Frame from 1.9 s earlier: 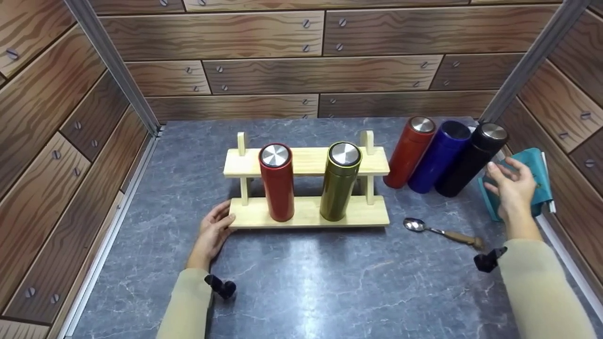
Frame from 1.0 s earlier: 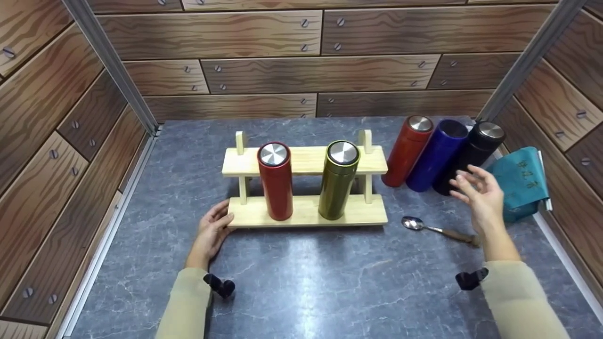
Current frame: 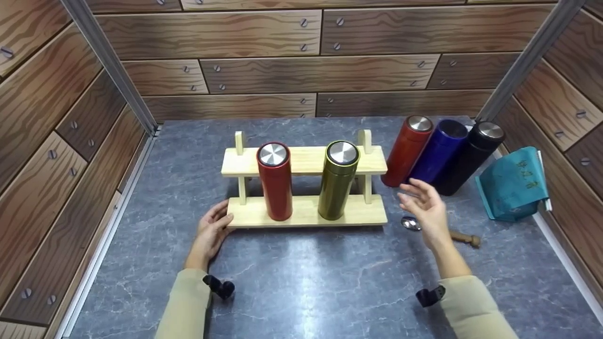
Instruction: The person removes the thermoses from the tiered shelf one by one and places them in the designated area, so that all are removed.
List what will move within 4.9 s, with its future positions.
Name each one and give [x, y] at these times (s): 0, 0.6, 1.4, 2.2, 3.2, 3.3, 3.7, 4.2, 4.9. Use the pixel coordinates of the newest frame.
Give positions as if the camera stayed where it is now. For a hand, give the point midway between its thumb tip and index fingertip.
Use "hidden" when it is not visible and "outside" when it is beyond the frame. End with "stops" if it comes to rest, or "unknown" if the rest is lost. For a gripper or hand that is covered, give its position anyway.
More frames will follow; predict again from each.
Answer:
olive-gold thermos: [337, 182] [337, 182] [337, 182] [336, 184] [370, 187] [374, 188] [393, 186] [415, 185] [419, 180]
right hand: [412, 193] [378, 196] [350, 192] [346, 192] [377, 197] [380, 197] [397, 197] [419, 195] [423, 187]

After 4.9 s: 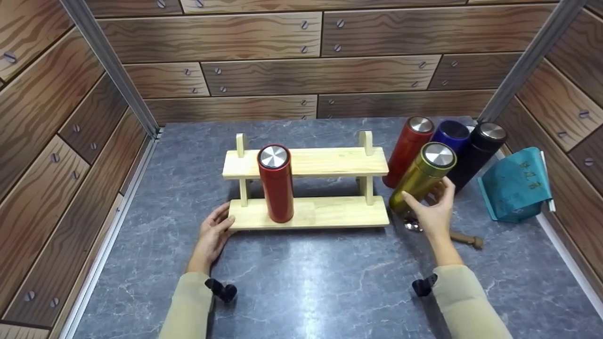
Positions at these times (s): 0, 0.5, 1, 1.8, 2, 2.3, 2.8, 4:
right hand: [424, 188] [421, 184] [419, 184] [422, 191] [424, 195] [424, 200] [419, 206] [370, 202]

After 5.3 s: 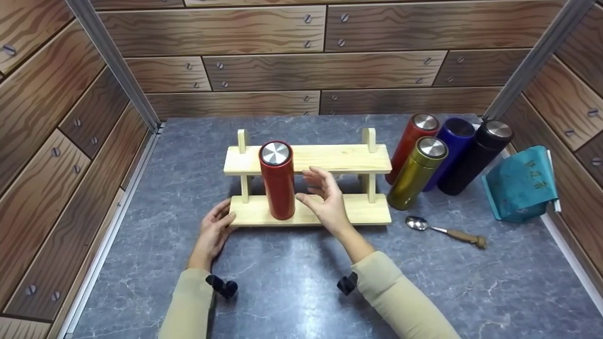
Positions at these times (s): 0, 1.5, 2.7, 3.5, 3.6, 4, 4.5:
red thermos: [279, 182] [278, 182] [311, 188] [344, 187] [349, 188] [363, 192] [386, 195]
right hand: [312, 186] [290, 182] [322, 188] [355, 189] [359, 190] [375, 193] [397, 198]

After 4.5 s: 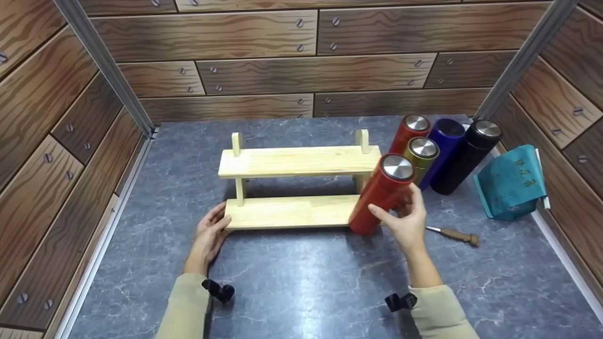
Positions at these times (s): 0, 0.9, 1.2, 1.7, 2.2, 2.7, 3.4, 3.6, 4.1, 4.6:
red thermos: [380, 196] [421, 200] [430, 200] [449, 195] [453, 189] [449, 184] [445, 181] stops
right hand: [391, 198] [432, 202] [443, 202] [461, 197] [463, 190] [460, 183] [455, 178] [456, 179] [455, 181] [457, 191]

